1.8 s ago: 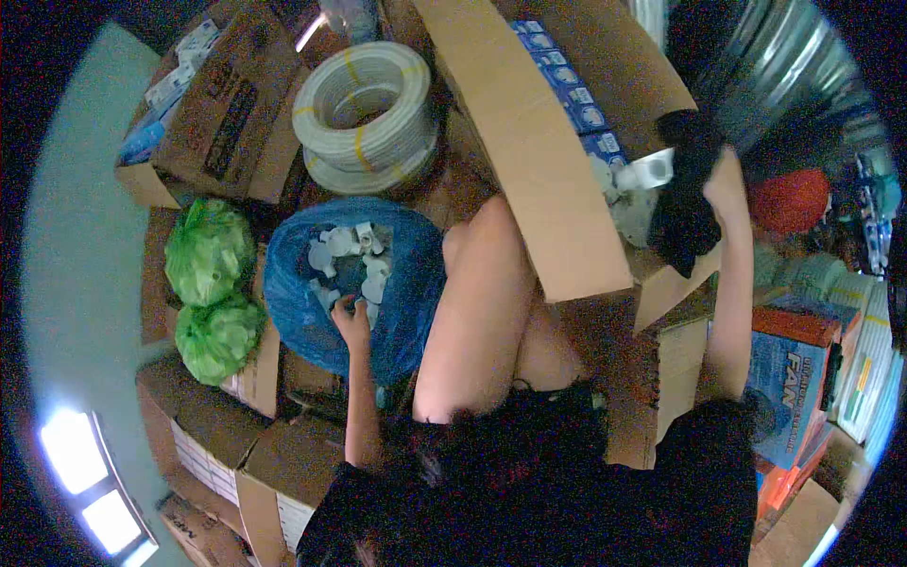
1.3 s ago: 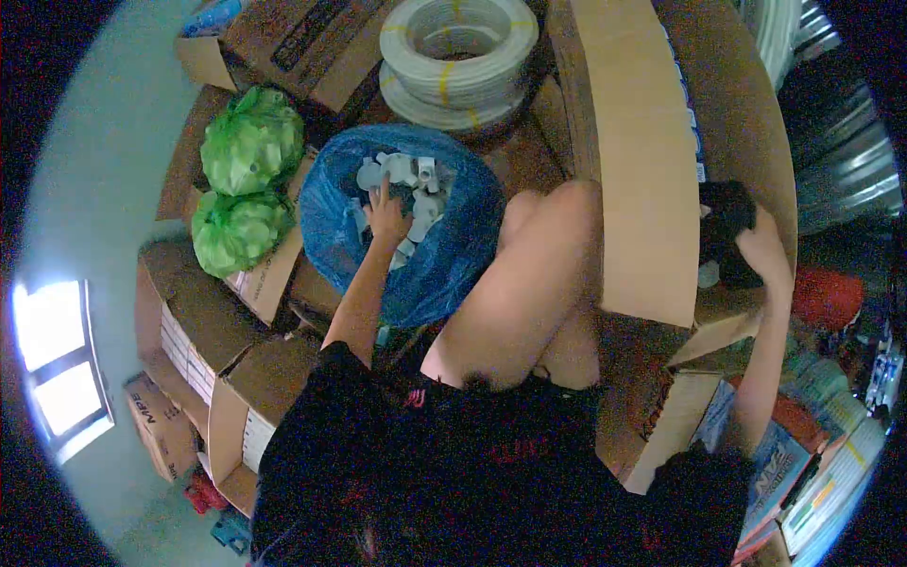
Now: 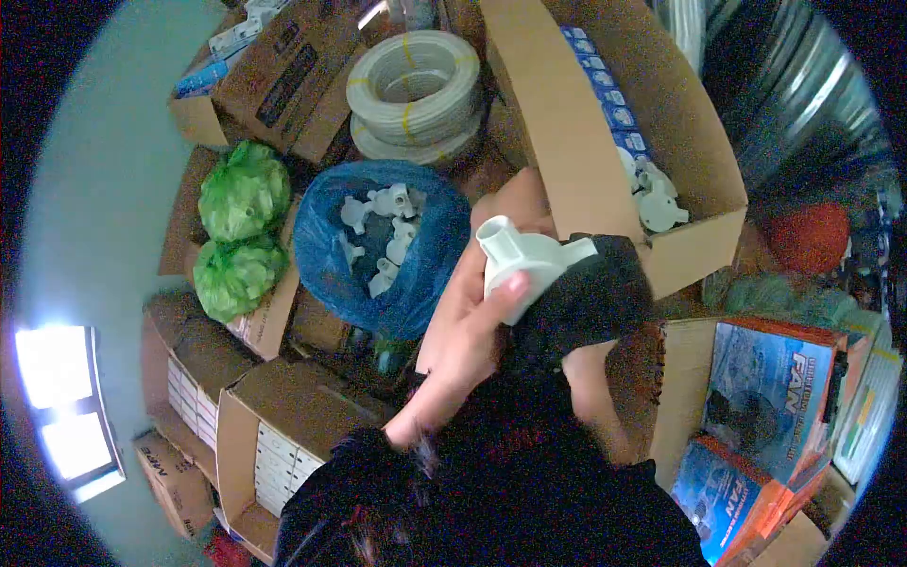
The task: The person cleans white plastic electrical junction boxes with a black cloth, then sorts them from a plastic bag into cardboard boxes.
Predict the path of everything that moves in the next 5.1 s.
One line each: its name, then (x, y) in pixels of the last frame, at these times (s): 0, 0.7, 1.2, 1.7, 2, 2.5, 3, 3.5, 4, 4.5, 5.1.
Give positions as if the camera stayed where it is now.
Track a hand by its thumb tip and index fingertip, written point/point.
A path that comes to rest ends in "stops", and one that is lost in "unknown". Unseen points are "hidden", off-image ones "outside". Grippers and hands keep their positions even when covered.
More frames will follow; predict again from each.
black cloth: (584, 301) (603, 360) (538, 355) (549, 343) (560, 329) (553, 330) (558, 321) (573, 310) (588, 330) (602, 322) (610, 308)
white three-way junction box: (526, 268) (552, 279) (502, 255) (525, 274) (518, 258) (505, 254) (509, 245) (507, 269) (524, 289) (575, 259) (530, 238)
left hand: (524, 274)/(524, 227) (474, 262)/(530, 205) (466, 279)/(469, 219) (544, 287)/(504, 221) (559, 301)/(512, 236) (547, 292)/(514, 236) (526, 273)/(517, 240) (462, 229)/(515, 233) (483, 243)/(537, 242) (554, 280)/(527, 197) (512, 260)/(505, 207)
right hand: (549, 265)/(574, 251) (580, 358)/(631, 282) (527, 326)/(546, 275) (509, 323)/(535, 281) (534, 295)/(554, 246) (524, 308)/(534, 247) (528, 315)/(546, 241) (538, 304)/(573, 239) (548, 310)/(576, 264) (567, 312)/(597, 286) (610, 271)/(634, 248)

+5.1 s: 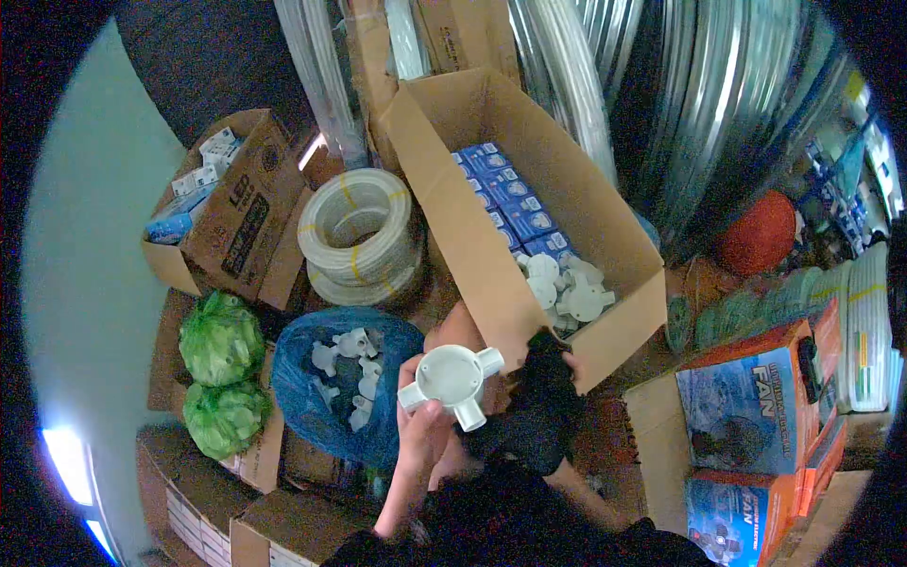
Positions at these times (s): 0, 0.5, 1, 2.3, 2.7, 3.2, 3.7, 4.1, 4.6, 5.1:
black cloth: (536, 411) (531, 427) (543, 415) (521, 425) (527, 421) (529, 421) (548, 429) (542, 423) (526, 412) (503, 433)
white three-way junction box: (451, 378) (484, 400) (497, 408) (478, 401) (469, 402) (472, 392) (504, 423) (444, 388) (445, 355) (444, 345)
left hand: (437, 400)/(430, 356) (511, 455)/(480, 386) (518, 461)/(479, 376) (455, 384)/(489, 382) (432, 380)/(488, 369) (489, 442)/(448, 396) (527, 460)/(487, 388) (412, 401)/(423, 367) (382, 334)/(444, 323) (401, 331)/(446, 314)
right hand: (528, 383)/(548, 357) (512, 406)/(528, 388) (514, 401)/(527, 388) (506, 406)/(510, 391) (501, 411)/(514, 381) (493, 416)/(514, 387) (500, 437)/(510, 410) (518, 417)/(529, 383) (581, 380)/(566, 369) (495, 414)/(490, 415)

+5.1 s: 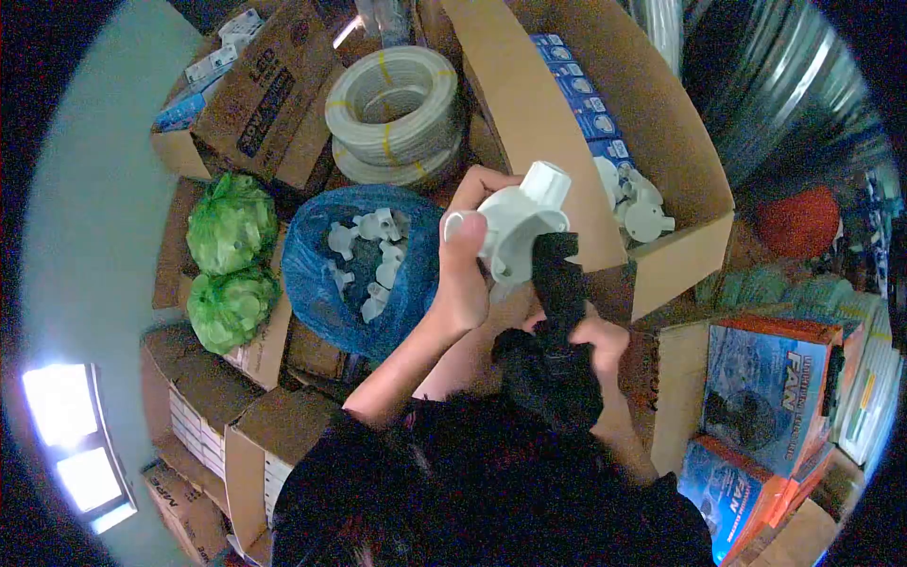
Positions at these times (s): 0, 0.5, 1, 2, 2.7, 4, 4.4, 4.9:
black cloth: (554, 354) (504, 365) (536, 359) (594, 355) (583, 398) (591, 413) (615, 363) (598, 388)
white three-way junction box: (517, 231) (503, 255) (518, 270) (568, 267) (492, 242) (540, 359) (472, 286) (512, 324)
left hand: (466, 202)/(520, 192) (463, 252)/(503, 221) (488, 219)/(529, 248) (562, 320)/(558, 260) (439, 245)/(443, 207) (543, 384)/(511, 261) (380, 240)/(469, 203) (439, 254)/(535, 238)
right hand: (549, 330)/(542, 330) (496, 365)/(496, 327) (509, 350)/(516, 319) (558, 310)/(568, 284) (540, 428)/(589, 339) (592, 345)/(538, 338) (609, 355)/(629, 289) (629, 344)/(616, 331)

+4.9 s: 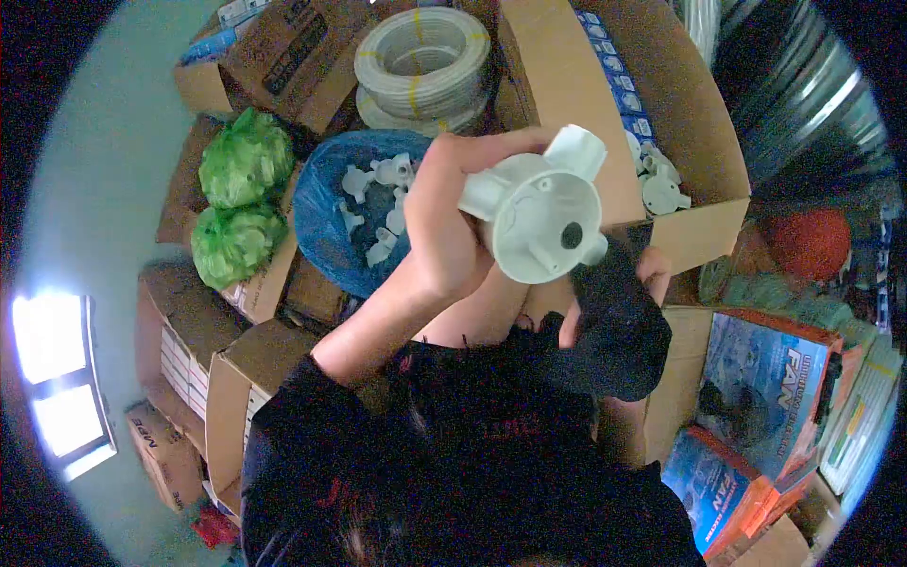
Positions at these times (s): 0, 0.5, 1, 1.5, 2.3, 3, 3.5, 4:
black cloth: (612, 326) (613, 332) (536, 282) (551, 328) (474, 298) (510, 318) (676, 338) (689, 362)
white three-way junction box: (541, 220) (534, 220) (519, 182) (490, 183) (490, 167) (497, 193) (695, 91) (655, 147)
left hand: (481, 129)/(569, 146) (446, 123)/(537, 133) (476, 129)/(544, 126) (431, 106)/(547, 122) (396, 121)/(412, 99) (436, 167)/(506, 111) (705, 136)/(700, 76) (673, 62)/(673, 39)
right hand: (647, 284)/(635, 267) (629, 283)/(597, 283) (540, 299)/(528, 247) (512, 338)/(567, 287) (458, 331)/(491, 260) (496, 349)/(531, 272) (661, 332)/(693, 298) (700, 345)/(717, 329)

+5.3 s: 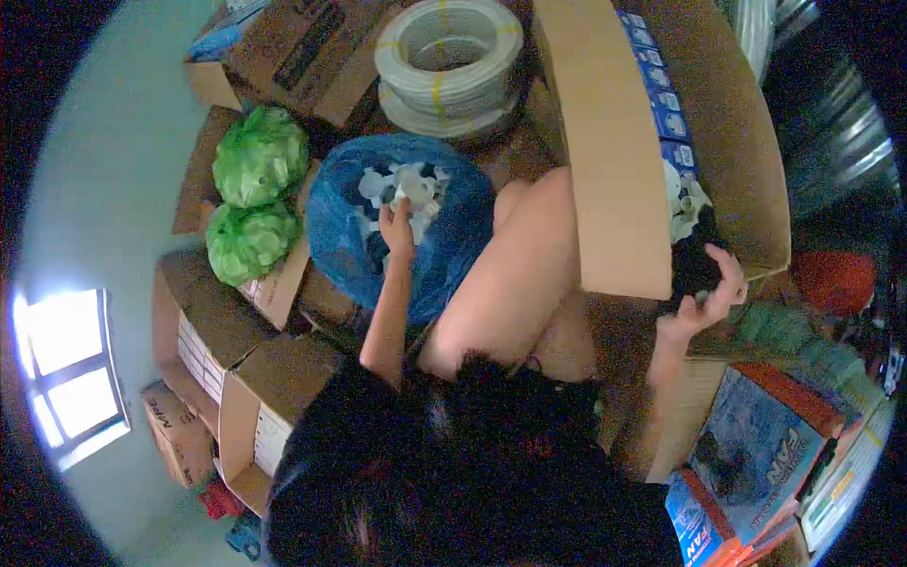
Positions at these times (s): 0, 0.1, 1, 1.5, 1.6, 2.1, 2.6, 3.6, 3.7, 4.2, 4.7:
black cloth: (694, 266) (693, 267) (543, 316) (645, 370) (618, 335) (581, 318) (637, 422) (642, 378) (644, 381) (615, 393) (671, 398)
white three-way junction box: (412, 189) (405, 201) (440, 235) (498, 292) (498, 320) (490, 328) (467, 311) (477, 312) (475, 312) (473, 306) (505, 328)
left hand: (402, 200)/(402, 196) (383, 212)/(398, 201) (543, 353)/(534, 265) (381, 259)/(485, 203) (406, 296)/(515, 227) (429, 337)/(514, 245) (339, 267)/(491, 235) (352, 274)/(479, 221) (352, 275)/(480, 218) (353, 269)/(478, 219) (407, 325)/(509, 217)
right hand: (691, 289)/(716, 248) (696, 291)/(717, 256) (523, 386)/(581, 342) (583, 411)/(601, 372) (536, 398)/(543, 376) (502, 385)/(519, 373) (611, 478)/(623, 412) (668, 436)/(665, 365) (669, 442)/(668, 380) (657, 402)/(680, 353) (665, 455)/(707, 406)

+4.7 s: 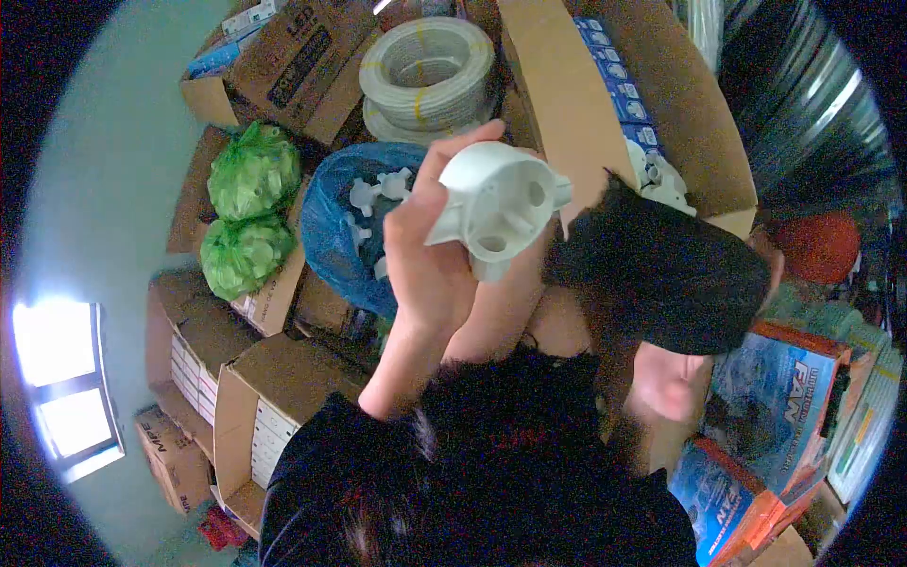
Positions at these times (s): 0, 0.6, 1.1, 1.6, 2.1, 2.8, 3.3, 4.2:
black cloth: (659, 272) (543, 278) (535, 270) (589, 256) (563, 279) (652, 257) (641, 250) (544, 236)
white three-way junction box: (496, 203) (513, 212) (535, 207) (511, 151) (479, 156) (499, 166) (526, 137) (522, 190)
left hand: (419, 176)/(490, 131) (508, 245)/(509, 139) (527, 247)/(512, 141) (405, 101)/(504, 83) (393, 115)/(484, 104) (394, 109)/(516, 109) (519, 150)/(543, 115) (522, 237)/(542, 150)
right hand: (672, 331)/(695, 276) (546, 315)/(549, 279) (533, 320)/(551, 279) (587, 303)/(584, 248) (580, 311)/(572, 265) (659, 296)/(638, 276) (659, 250)/(626, 256) (552, 274)/(546, 254)

